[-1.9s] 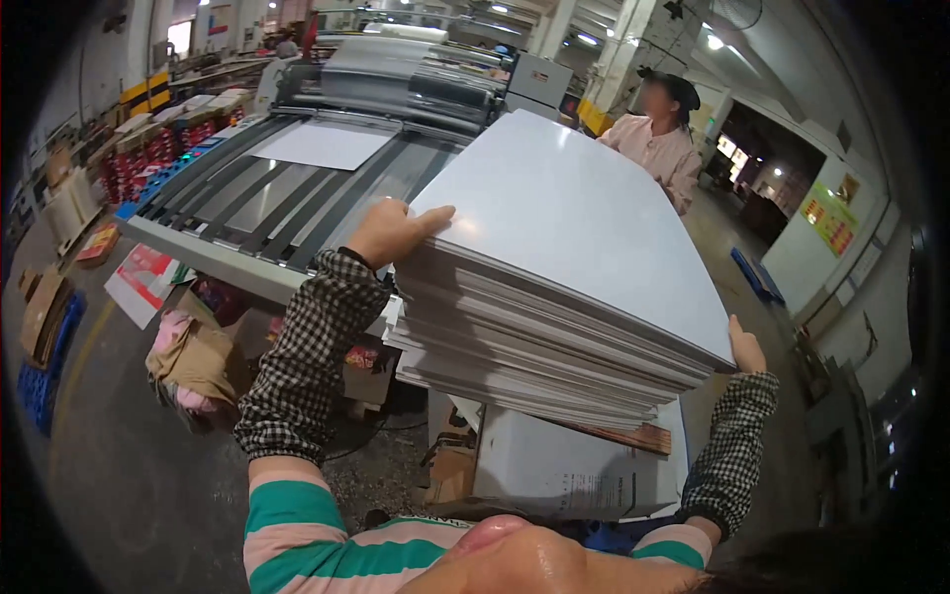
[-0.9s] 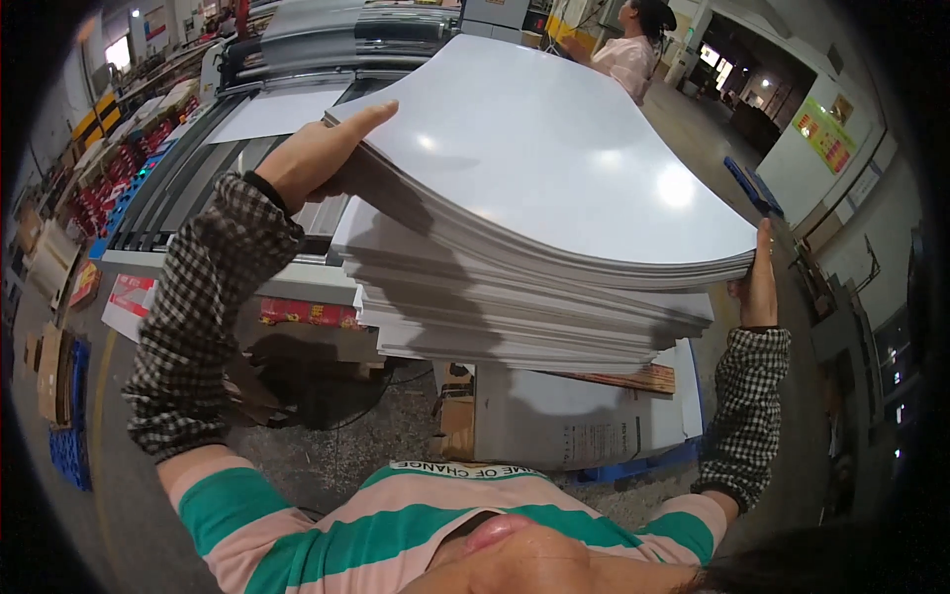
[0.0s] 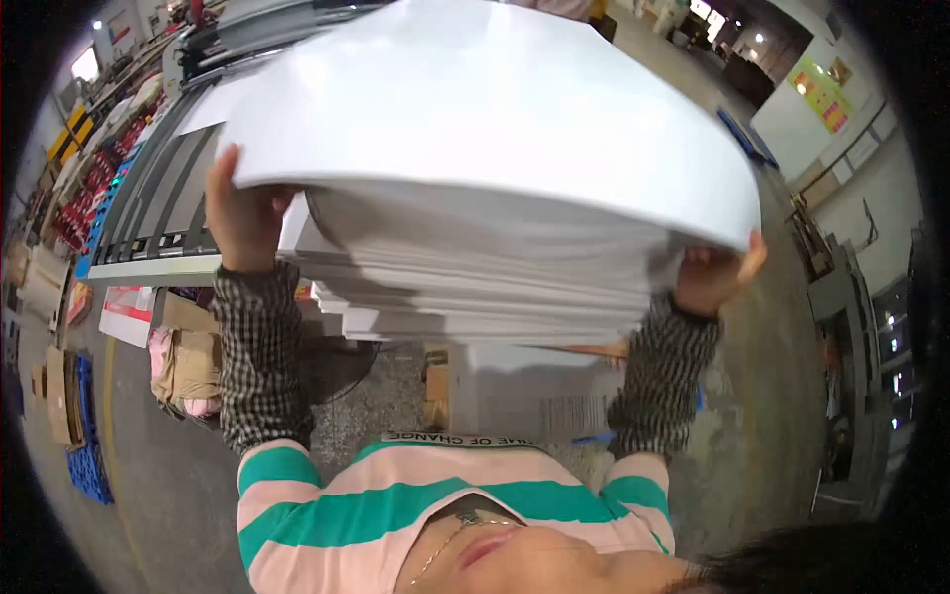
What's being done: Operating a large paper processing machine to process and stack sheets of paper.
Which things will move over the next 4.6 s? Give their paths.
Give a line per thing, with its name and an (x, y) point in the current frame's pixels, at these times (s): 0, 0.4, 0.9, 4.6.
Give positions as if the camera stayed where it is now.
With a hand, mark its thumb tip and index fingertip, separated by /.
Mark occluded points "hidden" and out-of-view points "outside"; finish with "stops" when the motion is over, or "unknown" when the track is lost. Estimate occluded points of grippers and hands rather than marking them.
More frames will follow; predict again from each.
bundle of white paper sheets: (490, 119) (512, 134) (457, 143) hidden
left hand: (224, 151)/(265, 132) (291, 49)/(311, 85) (314, 194)/(298, 221) (128, 300)/(121, 322)
right hand: (754, 234)/(731, 208) (762, 185)/(735, 179) (728, 257)/(718, 280) (495, 238)/(533, 204)

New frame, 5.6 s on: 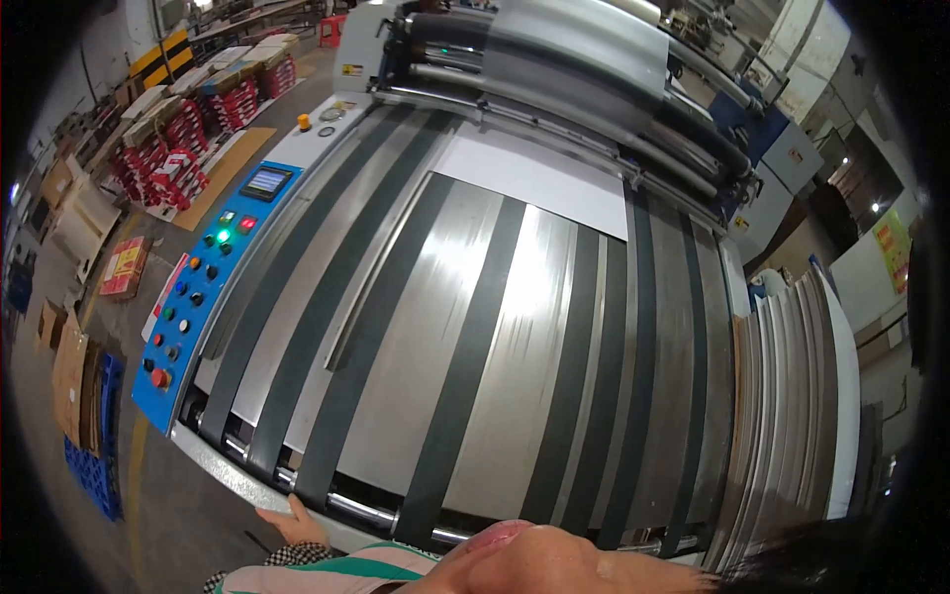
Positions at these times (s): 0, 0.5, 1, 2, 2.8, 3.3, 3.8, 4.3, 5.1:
large white paper sheet: (843, 401) (773, 485) (619, 401) hidden hidden (420, 292) (428, 270) (423, 318) (423, 318)
large white paper sheet: hidden hidden hidden hidden hidden hidden hidden (851, 441) (829, 482)
left hand: (290, 497)/(256, 507) (307, 498)/(286, 486) (194, 332)/(184, 336) (188, 339)/(183, 336) (185, 341)/(181, 339) (183, 343)/(179, 341) (181, 346)/(177, 342) (189, 340)/(182, 331) (291, 375)/(286, 364)
right hand: (801, 553)/(806, 547) (677, 490)/(682, 485) (492, 388)/(507, 382) unknown

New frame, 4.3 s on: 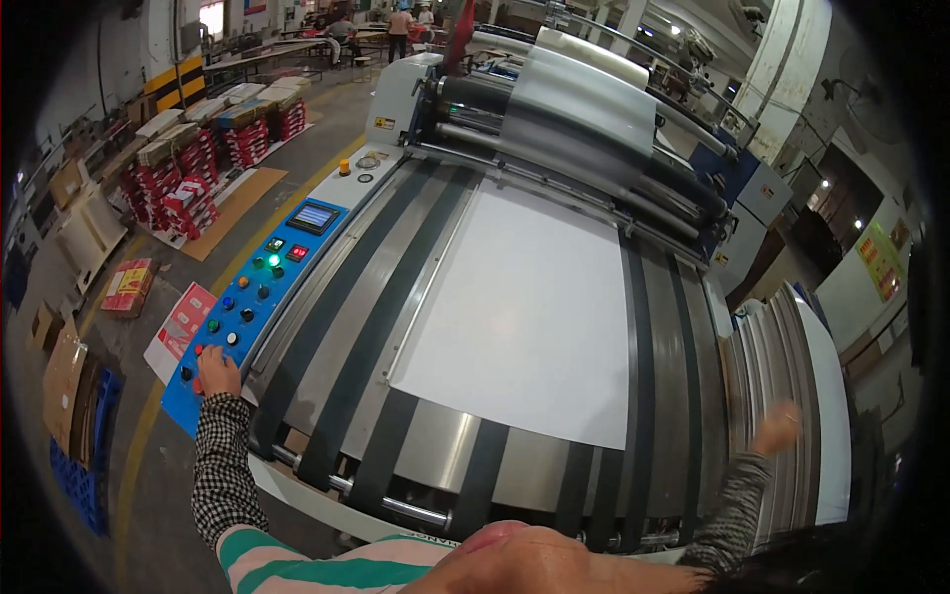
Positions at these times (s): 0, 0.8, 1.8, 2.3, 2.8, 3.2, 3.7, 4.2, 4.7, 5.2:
large white paper sheet: (831, 408) (820, 447) (507, 506) (492, 454) (496, 417) (499, 383) (502, 336) (538, 342) stops
large white paper sheet: hidden hidden hidden hidden hidden hidden hidden (828, 416) (824, 432) (679, 466)
left hand: (225, 359)/(218, 349) (346, 391)/(340, 382) (383, 518)/(390, 512) (321, 479)/(326, 478) (305, 468)/(310, 467) (262, 414)/(258, 411) (222, 357)/(209, 363) (232, 376)/(219, 374) (376, 379)/(366, 377) (499, 506)/(497, 499)
right hand: (777, 404)/(781, 404) (787, 477)/(786, 481) (553, 484)/(575, 474) (535, 476)/(563, 459) unknown

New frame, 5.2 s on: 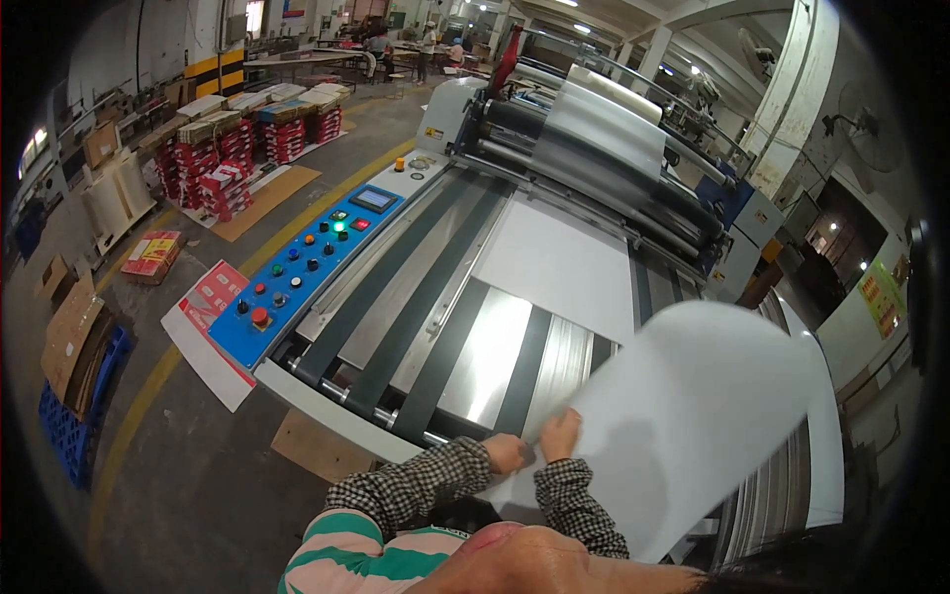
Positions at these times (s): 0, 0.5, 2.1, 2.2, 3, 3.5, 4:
large white paper sheet: (683, 423) (548, 412) (550, 312) (550, 312) (550, 312) (550, 312) hidden
large white paper sheet: hidden hidden (796, 380) (796, 380) (648, 412) (543, 410) (535, 344)
left hand: (522, 459)/(519, 456) (417, 433)/(420, 430) (378, 383)/(371, 377) (397, 391)/(394, 377) (500, 452)/(483, 450) (388, 467)/(382, 472) (381, 464)/(375, 472)
right hand: (558, 417)/(570, 410) (570, 447)/(585, 440) (823, 493)/(838, 495) (814, 491)/(821, 492) (536, 418)/(544, 409) (563, 453)/(583, 445) unknown

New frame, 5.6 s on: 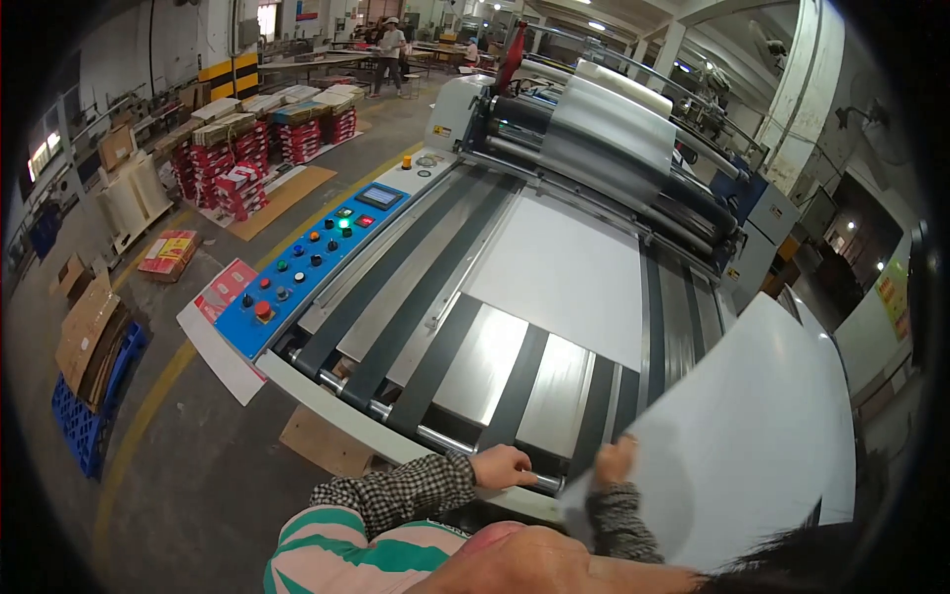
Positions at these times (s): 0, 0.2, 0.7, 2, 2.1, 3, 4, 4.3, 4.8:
large white paper sheet: (727, 445) (657, 421) (542, 399) (559, 317) (559, 317) (559, 317) (559, 317) hidden hidden
large white paper sheet: hidden hidden hidden (834, 421) (834, 421) (788, 445) (525, 380) (523, 349) (538, 320)
left hand: (530, 475)/(521, 466) (484, 458)/(487, 459) (386, 454)/(391, 454) (374, 379)/(371, 392) (370, 383)/(366, 396) (493, 443)/(487, 440) (390, 474)/(392, 481) (387, 465)/(389, 473) (383, 399)/(380, 409)
right hand: (621, 447)/(627, 442) (528, 423)/(527, 423) (573, 442)/(589, 432) (642, 384)/(642, 381) (730, 404)/(735, 402) (732, 480)/(736, 481) (551, 431)/(571, 417) (538, 417)/(558, 397) (546, 364)/(561, 350)

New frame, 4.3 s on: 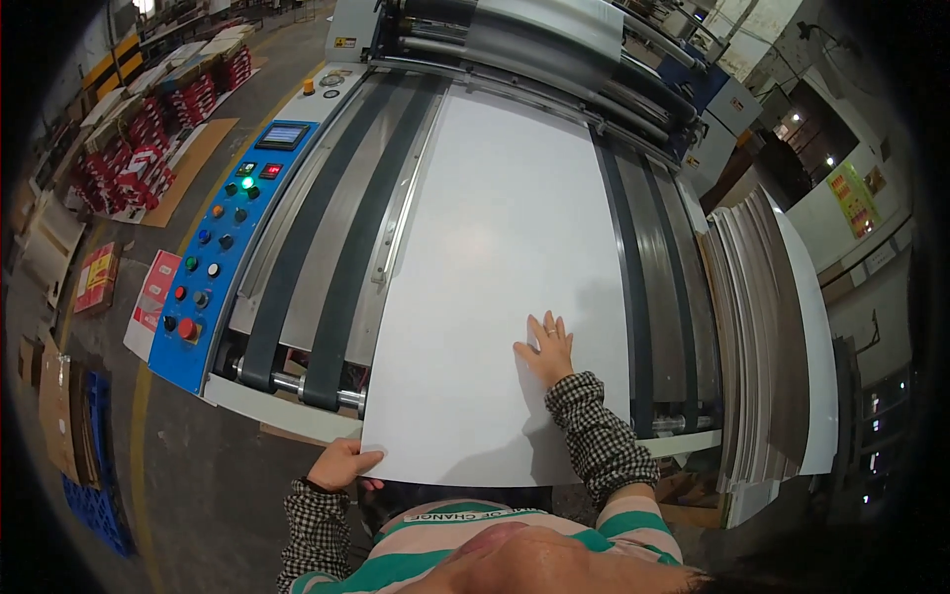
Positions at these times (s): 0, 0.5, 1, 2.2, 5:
large white paper sheet: (497, 290) (500, 241) (524, 223) (524, 223) hidden
large white paper sheet: hidden (813, 333) (813, 333) (566, 349) (523, 157)
large white paper sheet: hidden hidden hidden (827, 361) (752, 310)
left hand: (380, 454)/(384, 458) (351, 383)/(351, 393) (368, 366)/(366, 377) (401, 431)/(408, 424) (478, 201)/(478, 202)
right hand: (520, 349)/(536, 321) (515, 286)/(528, 266) (782, 351)/(791, 350) (563, 371)/(568, 366) (691, 371)/(695, 368)

